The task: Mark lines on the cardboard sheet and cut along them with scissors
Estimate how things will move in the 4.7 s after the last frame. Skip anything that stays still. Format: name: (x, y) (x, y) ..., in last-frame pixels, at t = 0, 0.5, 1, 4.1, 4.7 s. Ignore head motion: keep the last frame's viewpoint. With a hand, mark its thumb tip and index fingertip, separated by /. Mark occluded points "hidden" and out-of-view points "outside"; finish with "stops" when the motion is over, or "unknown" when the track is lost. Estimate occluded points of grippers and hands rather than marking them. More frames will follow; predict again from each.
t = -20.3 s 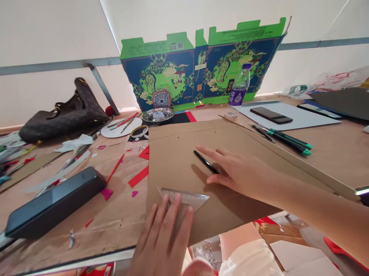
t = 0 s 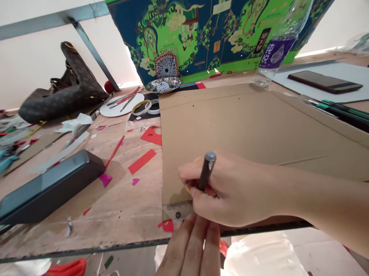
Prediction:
clear triangle ruler: hidden hidden hidden (240, 200) (222, 206)
black pen: (205, 173) (207, 161) hidden outside (260, 170)
right hand: (196, 198)/(208, 198) (204, 186)/(219, 189) (285, 163)/(257, 164) outside/(305, 159) (221, 174)/(232, 190)

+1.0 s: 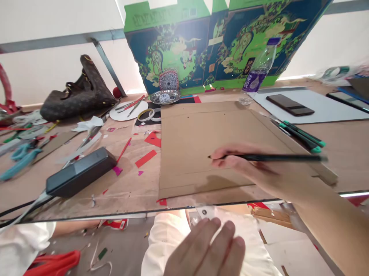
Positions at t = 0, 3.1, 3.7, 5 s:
clear triangle ruler: hidden (210, 186) (199, 190) (198, 188)
black pen: (268, 158) (281, 168) (221, 167) (228, 170)
right hand: (224, 161)/(214, 162) (266, 162)/(245, 161) (199, 169)/(205, 178) (207, 170)/(218, 177)

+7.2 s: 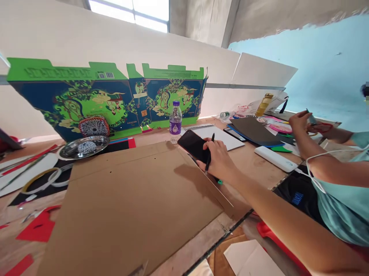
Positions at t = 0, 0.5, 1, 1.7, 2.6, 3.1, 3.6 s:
brown cardboard sheet: (133, 195) (133, 195) (133, 195) (133, 195) (124, 224) (123, 220) (123, 220)
black pen: (210, 152) (215, 167) (211, 148) (158, 226) (145, 243) (152, 240) (153, 239)
black smartphone: (195, 146) (196, 155) (203, 147) (201, 157) stops
right hand: (199, 162)/(203, 151) (202, 174)/(207, 161) (199, 151)/(206, 146) (137, 230)/(129, 238) (123, 256)/(120, 246) (129, 247)/(126, 239) (128, 247)/(127, 239)

